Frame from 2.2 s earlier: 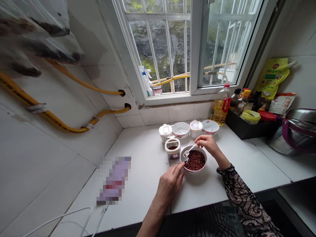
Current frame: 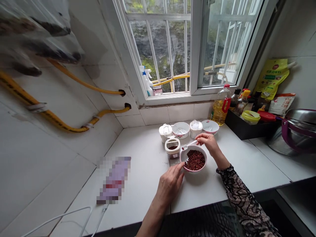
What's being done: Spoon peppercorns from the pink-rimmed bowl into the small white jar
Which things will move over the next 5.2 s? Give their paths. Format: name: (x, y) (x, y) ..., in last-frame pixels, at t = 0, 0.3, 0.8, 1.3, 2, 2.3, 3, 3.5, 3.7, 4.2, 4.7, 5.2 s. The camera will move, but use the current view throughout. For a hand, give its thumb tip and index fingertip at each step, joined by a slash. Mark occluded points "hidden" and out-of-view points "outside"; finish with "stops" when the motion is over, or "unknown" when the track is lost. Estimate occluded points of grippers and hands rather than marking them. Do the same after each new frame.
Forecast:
small white plastic spoon: (189, 145) (181, 142) (190, 152) (189, 157) (190, 152) (185, 137) (190, 150) (189, 156) (189, 156) (190, 152) (178, 140) (188, 153)
right hand: (197, 139)/(195, 139) (187, 141)/(184, 142) (196, 145)/(192, 147) (195, 149)/(192, 151) (198, 144)/(195, 145) (194, 134)/(192, 134) (197, 143)/(195, 145) (195, 149)/(192, 152) (196, 148)/(192, 151) (197, 143)/(196, 146) (191, 140)/(185, 139) (195, 148)/(191, 152)

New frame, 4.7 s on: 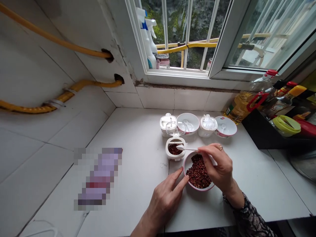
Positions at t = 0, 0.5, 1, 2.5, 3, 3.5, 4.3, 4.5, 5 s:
small white plastic spoon: (187, 149) (196, 164) (198, 164) (186, 149) (197, 162) (196, 165) (185, 148) (198, 153) (195, 167)
left hand: (177, 185)/(188, 177) (182, 185)/(188, 176) (181, 186)/(189, 178) (182, 183)/(189, 176) stops
right hand: (205, 152)/(197, 150) (206, 158)/(200, 163) (208, 156)/(204, 159) (201, 153)/(193, 152) (206, 157)/(200, 160) (207, 156)/(203, 158) (198, 151)/(190, 152) (210, 149)/(206, 150) (204, 158)/(198, 161)

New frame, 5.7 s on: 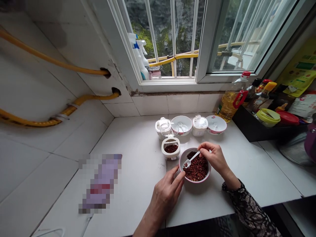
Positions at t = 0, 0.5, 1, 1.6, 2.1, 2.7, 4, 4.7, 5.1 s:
small white plastic spoon: (192, 159) (192, 158) (185, 137) (189, 155) (189, 159) (190, 156) (189, 157) (191, 154) (188, 161)
right hand: (201, 150)/(198, 152) (201, 149)/(198, 150) (196, 135)/(193, 135) (198, 145)/(193, 147) (196, 147)/(192, 150) (197, 146)/(193, 148) (196, 147)/(191, 151) (198, 146)/(195, 147) (195, 152)/(189, 155)

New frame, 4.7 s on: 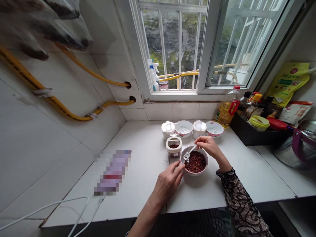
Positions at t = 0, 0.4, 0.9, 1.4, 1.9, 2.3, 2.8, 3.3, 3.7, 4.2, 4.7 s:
small white plastic spoon: (190, 151) (188, 157) (190, 153) (188, 140) (187, 141) (191, 152) (190, 154) (192, 153) (191, 152) (187, 139) (191, 147)
right hand: (196, 144)/(194, 145) (194, 149)/(189, 152) (197, 145)/(194, 146) (196, 135)/(194, 136) (195, 137)/(192, 138) (196, 145)/(192, 147) (197, 146)/(194, 147) (198, 145)/(195, 147) (198, 145)/(195, 146) (195, 135)/(193, 136) (198, 141)/(195, 142)

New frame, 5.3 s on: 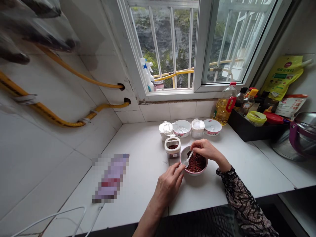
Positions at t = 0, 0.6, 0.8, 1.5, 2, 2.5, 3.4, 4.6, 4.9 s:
small white plastic spoon: (189, 159) (190, 153) (188, 157) (191, 154) (191, 151) (180, 142) (189, 155) (190, 153) (189, 158)
right hand: (194, 150)/(190, 152) (196, 145)/(192, 147) (194, 148)/(190, 151) (197, 145)/(193, 148) (197, 143)/(195, 144) (189, 138)/(185, 141) (195, 147)/(193, 148) (197, 145)/(194, 146) (195, 149)/(191, 152)

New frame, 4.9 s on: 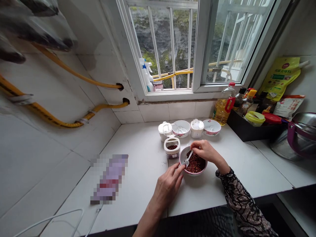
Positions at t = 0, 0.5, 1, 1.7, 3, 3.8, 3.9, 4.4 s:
small white plastic spoon: (189, 158) (190, 154) (183, 138) (188, 157) (188, 143) (190, 152) (190, 152) (188, 142)
right hand: (194, 149)/(190, 152) (196, 146)/(193, 147) (191, 137)/(188, 137) (192, 148)/(188, 151) (196, 138)/(193, 140) (195, 145)/(193, 146) (196, 145)/(193, 146) (195, 136)/(194, 137)

